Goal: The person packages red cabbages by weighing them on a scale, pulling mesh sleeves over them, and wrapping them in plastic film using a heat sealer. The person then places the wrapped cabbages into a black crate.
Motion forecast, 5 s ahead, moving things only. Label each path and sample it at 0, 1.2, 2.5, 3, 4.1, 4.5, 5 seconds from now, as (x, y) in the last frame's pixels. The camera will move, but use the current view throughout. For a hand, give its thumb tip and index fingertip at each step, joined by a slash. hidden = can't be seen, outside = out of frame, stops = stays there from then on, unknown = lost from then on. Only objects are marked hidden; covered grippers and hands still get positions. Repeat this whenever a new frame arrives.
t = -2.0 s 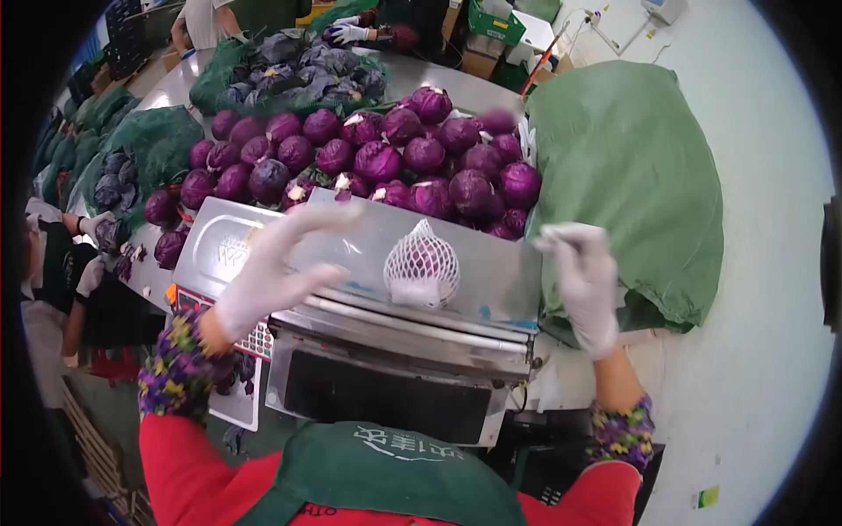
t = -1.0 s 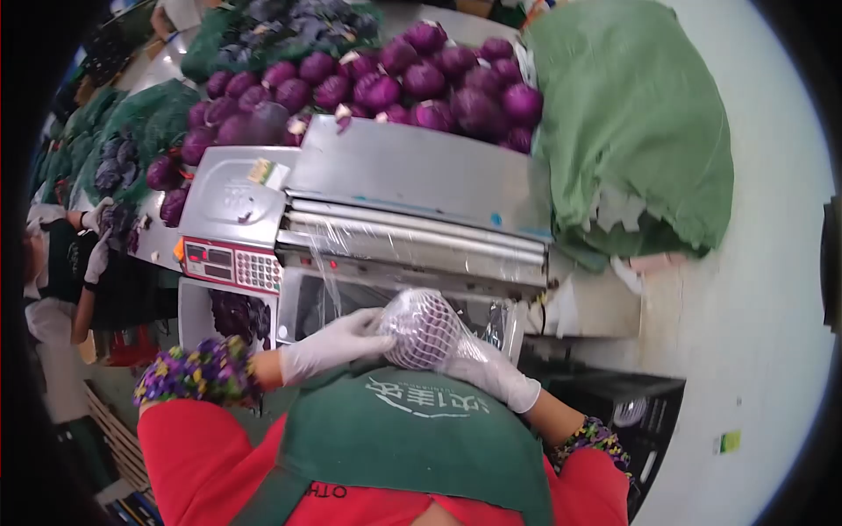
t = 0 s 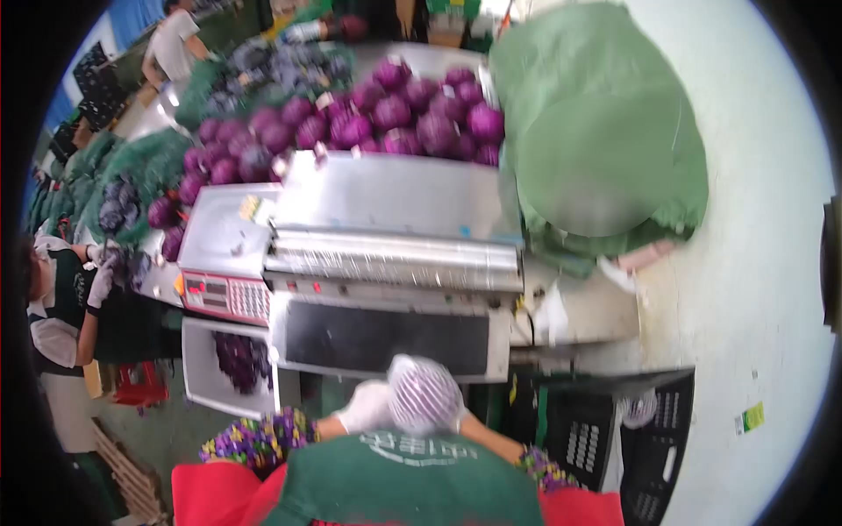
red cabbage in white mesh: (424, 394) (491, 465) hidden hidden hidden hidden hidden
red cabbage: (174, 243) hidden (178, 241) (172, 216) (245, 217) (258, 199) (258, 199)
white foam mesh sleeve: hidden hidden hidden hidden (612, 241) (381, 327) (286, 334)
clear plastic film sheet: (424, 394) (491, 464) hidden hidden hidden hidden hidden
left hand: (408, 419)/(408, 400) (459, 414)/(490, 418) (181, 255)/(160, 216) (179, 222)/(162, 197) (232, 236)/(202, 202) (348, 280)/(342, 256) (243, 285)/(238, 277)
right hand: (418, 394)/(407, 381) (501, 475)/(521, 430) (664, 339)/(669, 334) (616, 277)/(615, 278) (638, 180)/(637, 189) (365, 232)/(358, 265) (279, 268)/(281, 267)

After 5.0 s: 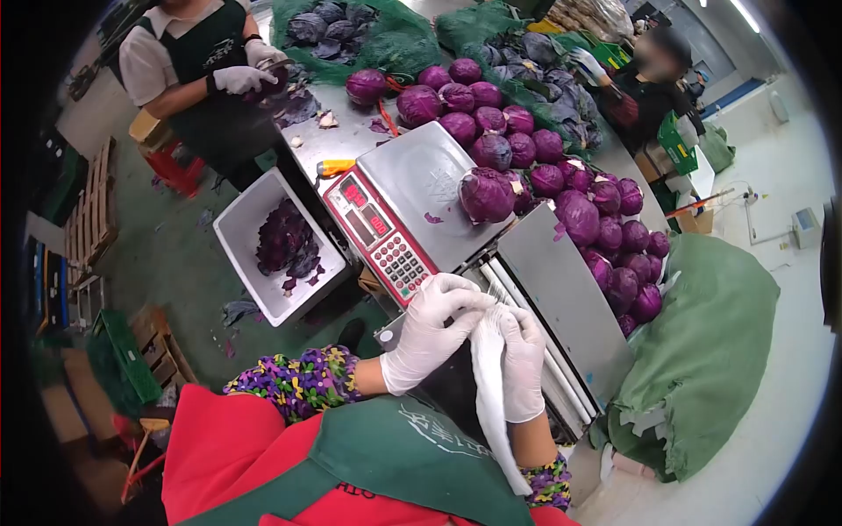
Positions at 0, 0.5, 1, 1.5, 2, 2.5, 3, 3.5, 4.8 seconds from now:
red cabbage: (487, 195) (487, 195) (478, 200) (449, 226) (521, 340) (593, 328) (612, 346) (612, 346) (523, 430)
white foam mesh sleeve: (491, 392) (444, 314) (481, 177) (443, 228) (527, 347) (596, 332) (613, 346) (613, 346) (523, 431)
clear plastic film sheet: hidden hidden hidden hidden hidden hidden (553, 360) (640, 368) (508, 421)
left hand: (477, 308)/(481, 298) (480, 251)/(480, 253) (450, 187)/(469, 196) (414, 173)/(462, 199) (496, 269)/(507, 236) (616, 305)/(607, 294) (507, 287)/(527, 296) (599, 329)/(620, 303) (476, 374)/(463, 386)
right hand: (503, 314)/(499, 309) (510, 269)/(501, 271) (506, 151)/(517, 157) (506, 229)/(498, 226) (564, 338)/(531, 314) (622, 316)/(630, 308) (585, 416)/(583, 400) (672, 404)/(674, 402) (524, 464)/(507, 465)

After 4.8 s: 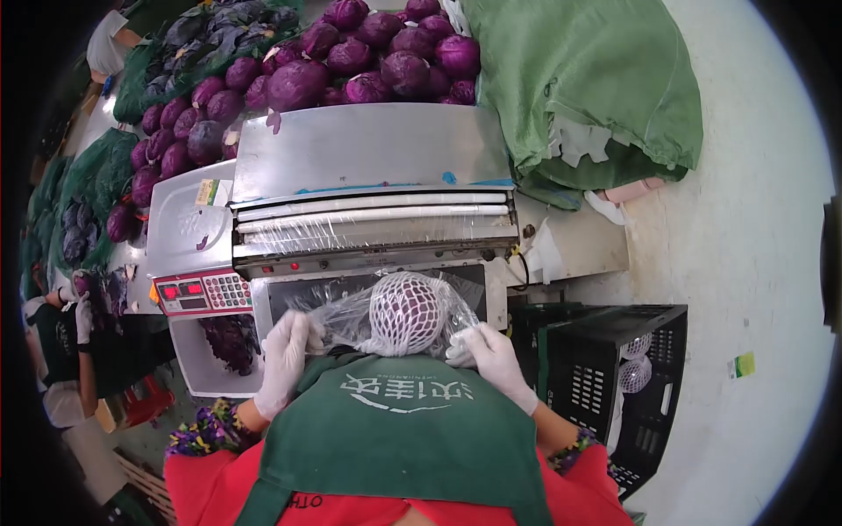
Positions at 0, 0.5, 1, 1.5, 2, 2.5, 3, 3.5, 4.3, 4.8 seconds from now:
red cabbage: (405, 312) (428, 362) (376, 408) (362, 430) (648, 407) (634, 338) hidden hidden hidden hidden
large red cabbage: (297, 85) (297, 85) (297, 85) (297, 85) (297, 85) (297, 85) (303, 74) (328, 76) (356, 143) (352, 145)
white foam mesh sleeve: (405, 313) (428, 363) (376, 409) (363, 430) (648, 407) (634, 338) hidden hidden hidden hidden
clear plastic film sheet: (392, 313) (425, 363) (377, 401) (358, 421) (644, 403) (634, 338) hidden hidden hidden hidden
left hand: (303, 317)/(316, 333) (386, 360)/(388, 368) (348, 325)/(399, 358) (336, 377)/(364, 384) (548, 373)/(551, 370) (361, 273)/(359, 251) (314, 89)/(297, 47) (335, 97)/(333, 27) (365, 160)/(357, 101) (464, 330)/(478, 231)
right hand: (468, 326)/(457, 341) (437, 348)/(426, 352) (402, 347)/(416, 351) (387, 363)/(384, 358) (652, 404)/(662, 394) (633, 359)/(637, 355) (640, 240)/(640, 229) (545, 161)/(540, 145) (551, 153)/(547, 147) (557, 266)/(532, 261)

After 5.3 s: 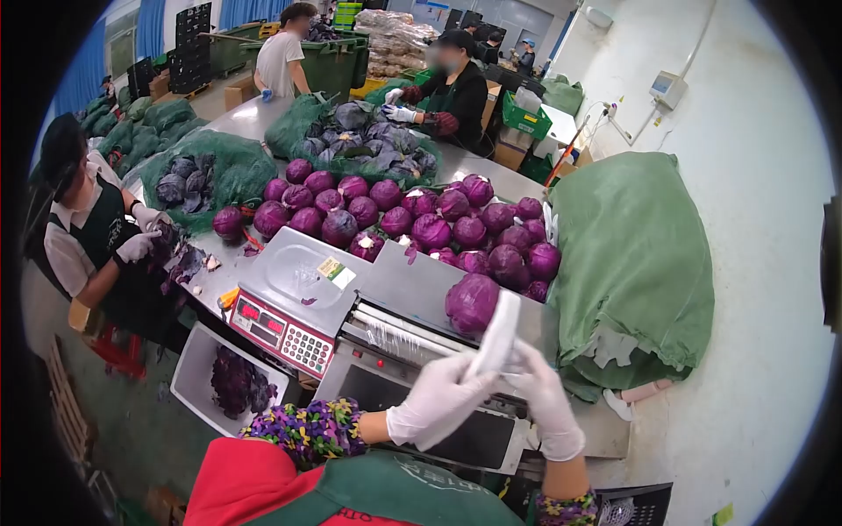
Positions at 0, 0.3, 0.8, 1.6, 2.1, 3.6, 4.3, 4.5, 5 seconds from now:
white foam mesh sleeve: (495, 345) (481, 377) (508, 407) (496, 392) (466, 295) (480, 310) (474, 316) stops
clear plastic film sheet: hidden hidden hidden hidden hidden hidden (454, 360) (462, 363) (499, 285)
left hand: (489, 379)/(492, 377) (486, 385)/(493, 386) (492, 353)/(487, 325) (471, 386)/(474, 382) (438, 293)/(434, 291) (476, 275)/(479, 275) (365, 313)/(393, 301) (392, 332)/(422, 328) (440, 296)/(456, 251)
right hand: (525, 361)/(509, 349) (494, 371)/(487, 357) (510, 369)/(490, 369) (544, 357)/(542, 352) (492, 292)/(482, 289) (509, 288)/(516, 279) (546, 373)/(533, 349) (522, 379)/(510, 374) (561, 299)/(559, 288)

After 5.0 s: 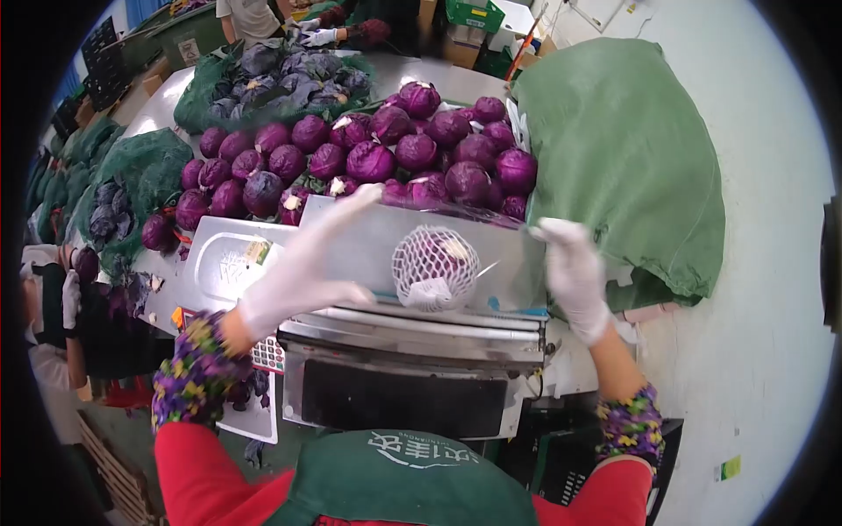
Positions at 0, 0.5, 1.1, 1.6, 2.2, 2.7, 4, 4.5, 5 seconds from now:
large red cabbage: (434, 267) (441, 329) (425, 414) (439, 445) (422, 466) (436, 476) hidden hidden hidden
white foam mesh sleeve: (434, 270) (441, 329) (425, 413) (438, 442) (421, 465) (432, 472) hidden hidden hidden
clear plastic film sheet: (447, 250) (433, 327) (406, 404) (422, 445) (423, 468) (444, 483) hidden hidden hidden
left hand: (361, 289)/(369, 215) (425, 292)/(434, 310) (361, 431)/(360, 418) (337, 420)/(351, 435) (416, 448)/(419, 439) (429, 429)/(451, 434) (362, 438)/(384, 415) (192, 197)/(173, 210) (177, 187)/(164, 185)
right hand: (543, 250)/(539, 237) (470, 359)/(460, 313) (483, 428)/(460, 422) (514, 433)/(509, 443) (453, 450)/(451, 446) (484, 513)/(511, 469) (639, 452)/(654, 433) (523, 345)/(529, 322) (562, 350)/(562, 336)

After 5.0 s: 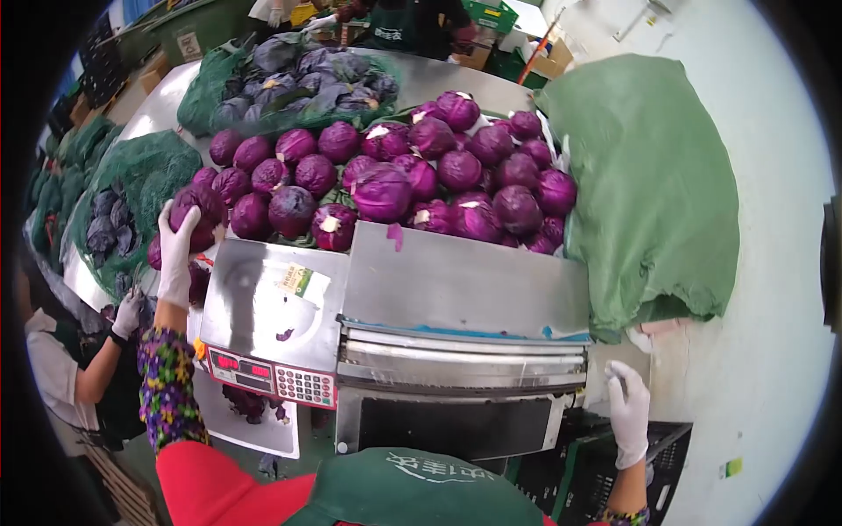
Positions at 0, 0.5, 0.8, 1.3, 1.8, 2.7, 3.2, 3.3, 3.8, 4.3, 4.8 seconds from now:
red cabbage: (196, 216) (257, 287) (251, 289) (277, 309) (276, 305) (276, 305) (304, 304) (299, 310) (283, 441) (465, 473) (520, 312)
white foam mesh sleeve: hidden hidden hidden (674, 328) (556, 470) (305, 400) (290, 301) (284, 307) (283, 448) (475, 483) (525, 324)
left hand: (194, 209)/(175, 203) (255, 285)/(239, 253) (251, 281)/(227, 260) (289, 364)/(255, 343) (488, 450)/(479, 428) (319, 413)/(333, 406) (273, 330)/(297, 330) (269, 330)/(293, 326) (222, 389)/(253, 395) (406, 462)/(433, 450) (526, 301)/(521, 271)
right hand: (616, 380)/(615, 367) (639, 345)/(636, 344) (618, 308)/(615, 295) (670, 335)/(685, 335) (497, 478)/(499, 443) (335, 354)/(335, 354) (268, 258)/(287, 251) (262, 267)/(276, 268) (321, 404)/(306, 403) (496, 440)/(458, 432) (554, 284)/(534, 277)

